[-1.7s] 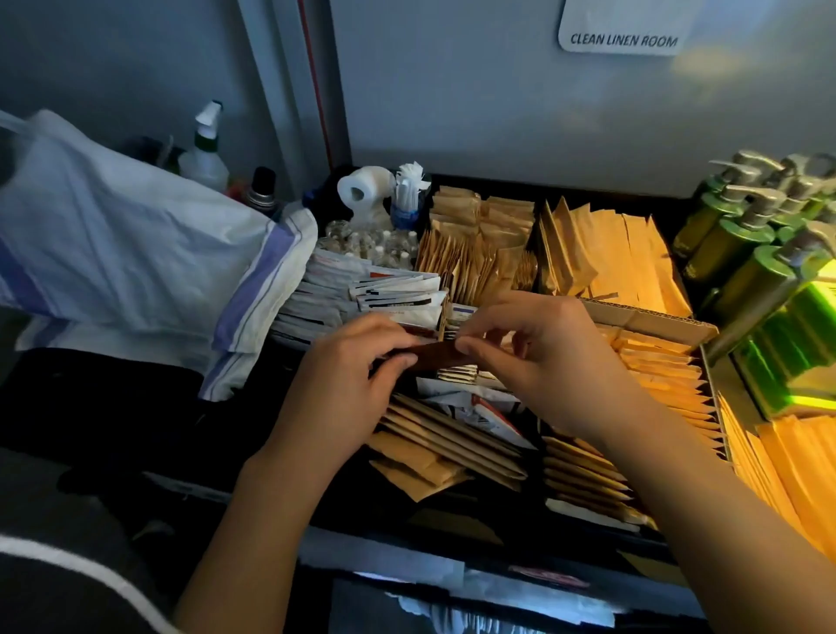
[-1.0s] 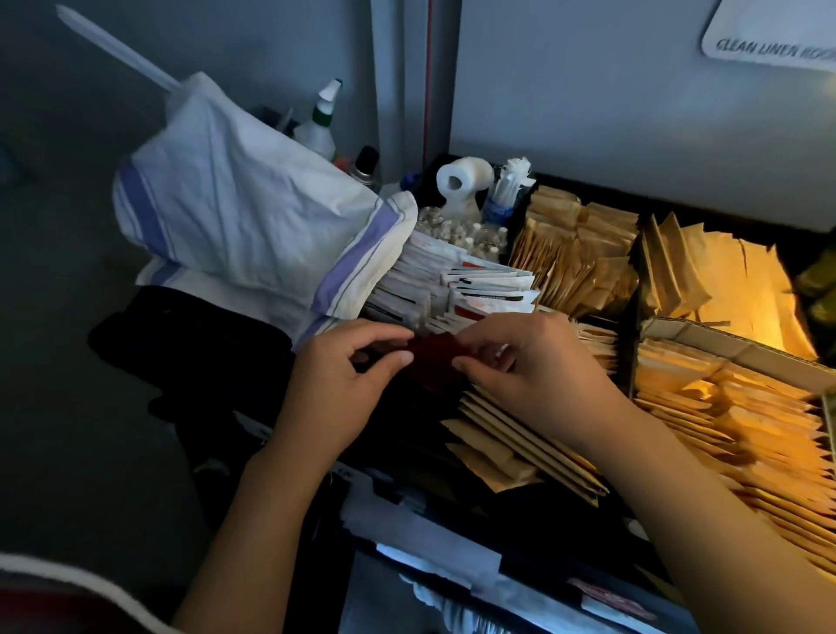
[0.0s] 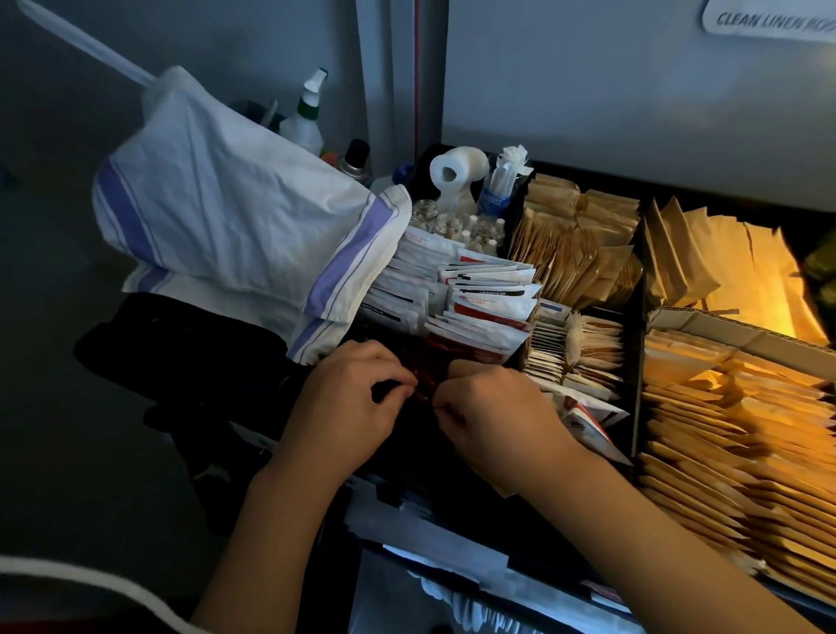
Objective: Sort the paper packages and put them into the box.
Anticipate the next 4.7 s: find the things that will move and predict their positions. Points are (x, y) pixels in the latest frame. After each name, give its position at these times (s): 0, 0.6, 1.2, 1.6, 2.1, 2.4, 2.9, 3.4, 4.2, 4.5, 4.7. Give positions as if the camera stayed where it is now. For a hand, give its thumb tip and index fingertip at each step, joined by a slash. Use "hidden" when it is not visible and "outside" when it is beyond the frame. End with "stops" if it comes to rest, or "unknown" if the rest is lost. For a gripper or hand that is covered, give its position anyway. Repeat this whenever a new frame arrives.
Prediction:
white and red coffee sachet: (590, 431) (574, 409) (600, 400) (573, 366) (521, 342) (540, 345) (550, 291) (498, 296) (482, 313) (486, 314) (498, 321)
left hand: (409, 387)/(417, 382) (518, 399)/(532, 385) (567, 389)/(586, 379) (505, 346)/(556, 333) (482, 339)/(513, 338) (510, 351)/(542, 348) (485, 306)/(498, 274) (453, 289)/(460, 281) (444, 311)/(458, 306) (448, 307)/(459, 301) (458, 311)/(471, 300)
right hand: (434, 403)/(433, 410) (579, 431)/(564, 395) (619, 416)/(602, 388) (609, 385)/(594, 359) (600, 359)/(586, 317) (563, 357)/(572, 299) (585, 289)/(593, 282) (525, 294)/(526, 286) (516, 322)/(503, 325) (521, 328)/(510, 326) (550, 346)/(540, 331)

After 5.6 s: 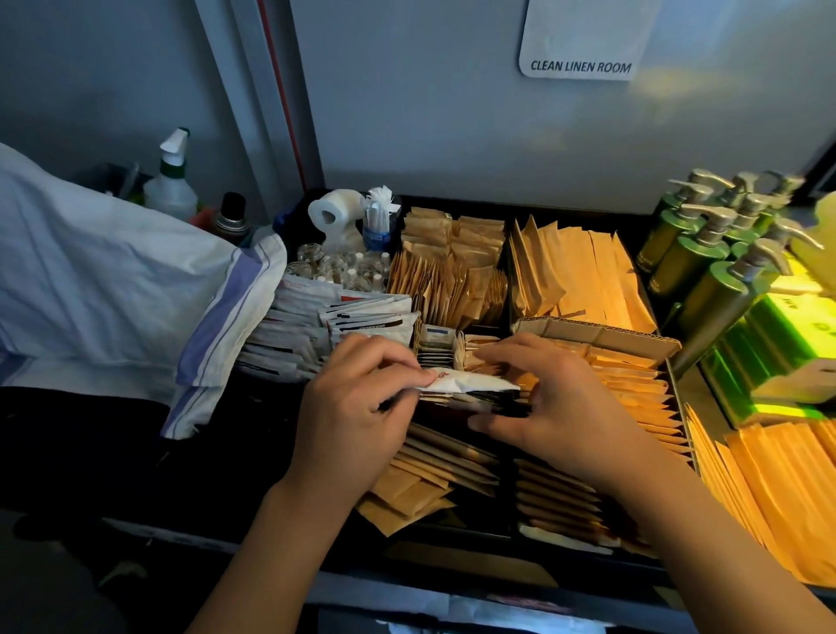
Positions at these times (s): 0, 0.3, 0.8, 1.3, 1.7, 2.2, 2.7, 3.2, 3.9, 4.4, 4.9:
white and red coffee sachet: (464, 384) (452, 370) (456, 374) (395, 305) (366, 332) (363, 344) (363, 346) (360, 355) hidden hidden hidden
bunch of long brown paper packets: (452, 448) (452, 448) (452, 448) (452, 448) (452, 448) (452, 448) (452, 448) (452, 448) (452, 448) (436, 442) (433, 433)
left hand: (411, 377)/(422, 370) (423, 385)/(427, 389) (434, 382)/(426, 325) (364, 296)/(368, 280) (343, 327)/(347, 312) (336, 337)/(347, 329) (337, 346)/(350, 332) (342, 345)/(358, 340) (371, 398)/(390, 377) (403, 450)/(419, 424) (405, 446)/(419, 413)
right hand: (467, 426)/(469, 349) (477, 387)/(483, 334) (484, 363)/(470, 318) (433, 306)/(429, 302) (398, 333)/(392, 330) (387, 339)/(381, 347) (391, 345)/(386, 350) (394, 344)/(378, 344) (439, 419)/(428, 393) (443, 454)/(435, 428) (443, 439)/(440, 433)

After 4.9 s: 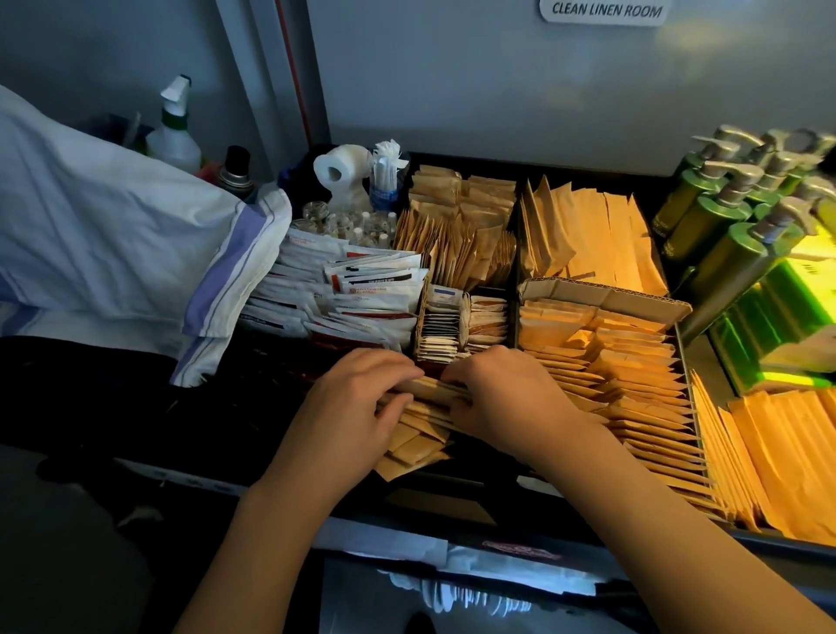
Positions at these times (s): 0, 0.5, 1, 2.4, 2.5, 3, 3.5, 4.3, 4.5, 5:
bunch of long brown paper packets: (435, 391) (588, 372) (809, 447) (767, 421) (768, 424) (753, 440) (752, 438) hidden hidden hidden
bunch of long brown paper packets: (430, 414) (430, 414) (430, 414) (430, 414) (430, 414) (430, 414) (430, 414) (435, 401) (429, 404) (447, 377)
left hand: (407, 399)/(422, 368) (542, 355)/(570, 329) (779, 407)/(818, 408) (749, 395)/(782, 382) (751, 398)/(781, 381) (763, 438)/(794, 420) (733, 397)/(749, 383) (410, 394)/(427, 369) (403, 402)/(420, 376) (409, 371)/(434, 351)
right hand: (445, 395)/(442, 389) (615, 398)/(602, 381) (830, 467)/(824, 461) (759, 436)/(764, 424) (753, 437)/(757, 428) (735, 448)/(737, 440) (752, 413)/(743, 389) (457, 414)/(440, 386) (461, 415)/(442, 399) (471, 391)/(454, 379)

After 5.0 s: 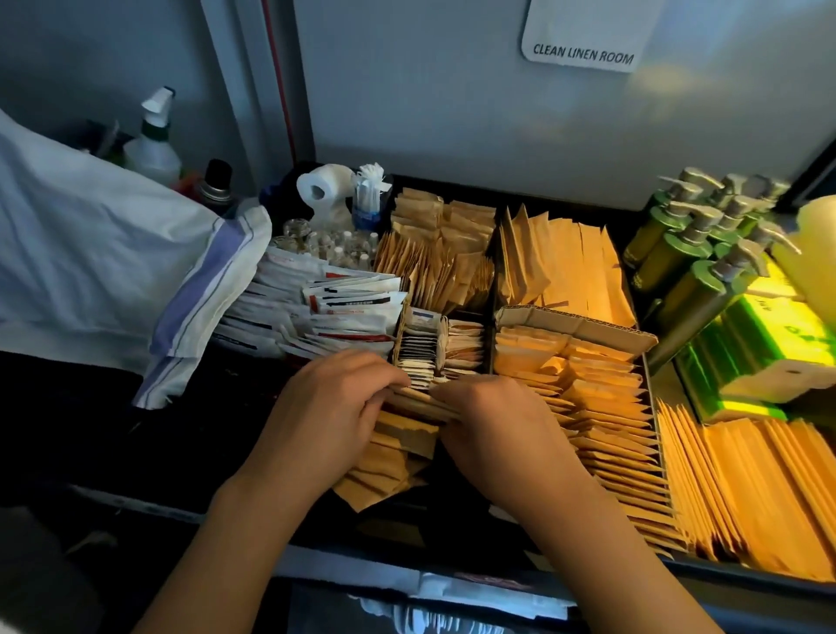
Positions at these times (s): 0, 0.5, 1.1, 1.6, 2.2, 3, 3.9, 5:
bunch of long brown paper packets: (423, 403) (660, 435) (784, 482) (740, 483) (728, 488) (707, 494) hidden hidden
left hand: (385, 397)/(410, 377) (599, 419)/(636, 394) (760, 450)/(801, 443) (726, 466)/(761, 466) (742, 473)/(747, 452) (736, 474)/(746, 467) (629, 414)/(639, 391) (365, 456)/(378, 419)
right hand: (447, 419)/(430, 406) (687, 467)/(668, 432) (791, 498)/(788, 495) (730, 492)/(736, 456) (728, 506)/(737, 482) (731, 497)/(726, 479) (671, 440)/(660, 410) (426, 433)/(408, 425)

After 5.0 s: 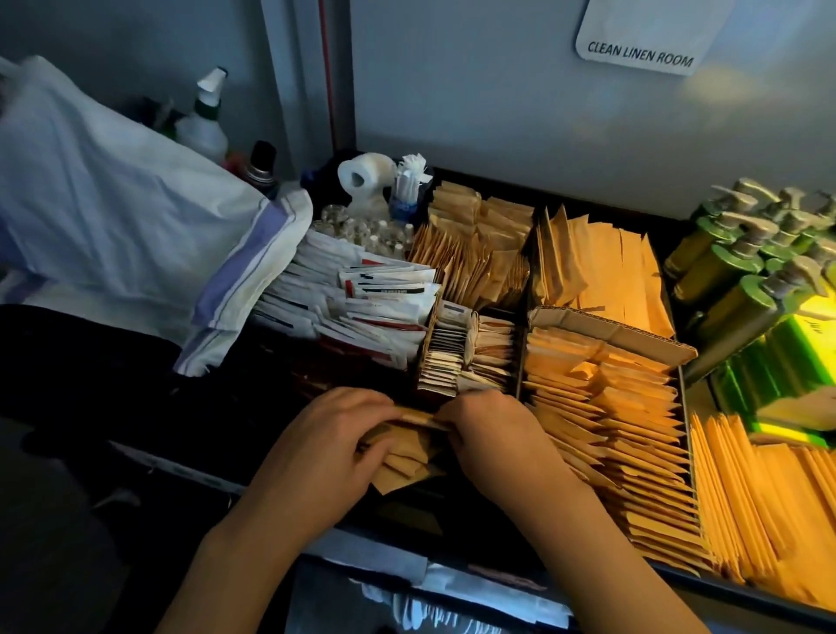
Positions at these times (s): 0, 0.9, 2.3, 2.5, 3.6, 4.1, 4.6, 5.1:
small brown paper packet: (418, 418) (583, 357) hidden hidden hidden hidden hidden hidden
dark red sachet: hidden hidden (415, 413) (413, 402) (310, 375) (321, 387) hidden hidden
small brown paper packet: (406, 446) (406, 446) (406, 446) (406, 446) (406, 446) (406, 446) (396, 430) (415, 418)
left hand: (391, 441)/(406, 407) (582, 360)/(599, 344) (367, 401)/(386, 388) (338, 393)/(355, 377) (282, 374)/(297, 361) (283, 378)/(294, 367) (368, 434)/(387, 418) (398, 427)/(415, 407)
right hand: (452, 426)/(433, 416) (613, 364)/(604, 341) (452, 414)/(438, 404) (446, 398)/(430, 390) (329, 386)/(321, 377) (355, 400)/(350, 381) (407, 461)/(412, 442) (435, 417)/(432, 418)

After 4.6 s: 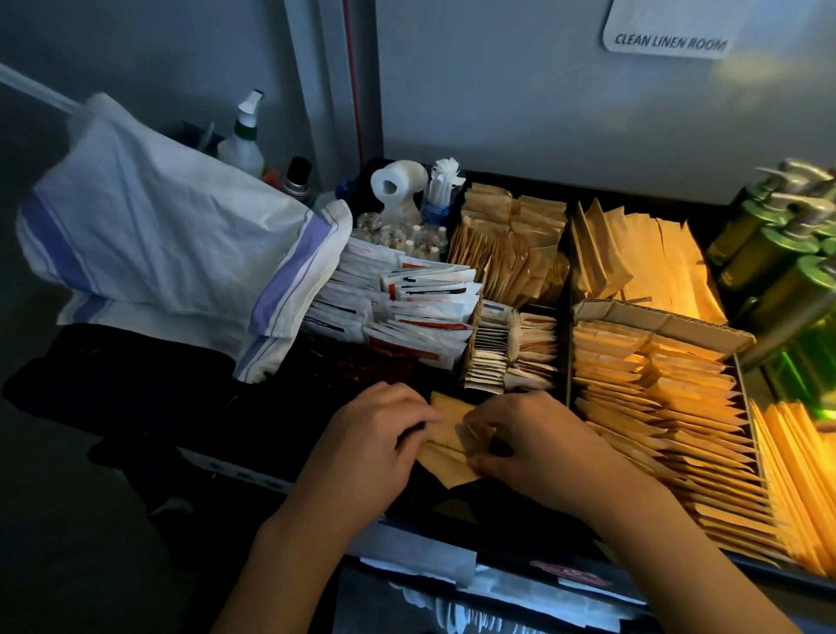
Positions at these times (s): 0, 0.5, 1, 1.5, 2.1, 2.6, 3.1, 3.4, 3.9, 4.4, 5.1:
small brown paper packet: (448, 429) (463, 415) (594, 365) (604, 349) (579, 352) hidden hidden hidden hidden hidden hidden
small brown paper packet: (451, 467) (451, 467) (451, 467) (451, 467) (451, 467) (451, 467) (443, 460) (468, 432) (647, 385) (781, 393) (746, 396)
left hand: (426, 433)/(444, 416) (455, 424)/(471, 403) (605, 350)/(627, 336) (624, 328)/(642, 316) (591, 350)/(595, 343) (483, 385)/(499, 369) (403, 467)/(438, 450) (428, 429)/(457, 412) (593, 373)/(608, 358) (722, 373)/(737, 358) (697, 382)/(720, 368)
right hand: (466, 458)/(468, 439) (492, 413)/(488, 415) (686, 364)/(667, 343) (687, 344)/(675, 327) (635, 356)/(613, 350) (541, 413)/(525, 390) (452, 479)/(441, 459) (495, 431)/(478, 417) (675, 393)/(665, 369) (824, 400)/(804, 373) (763, 406)/(754, 383)

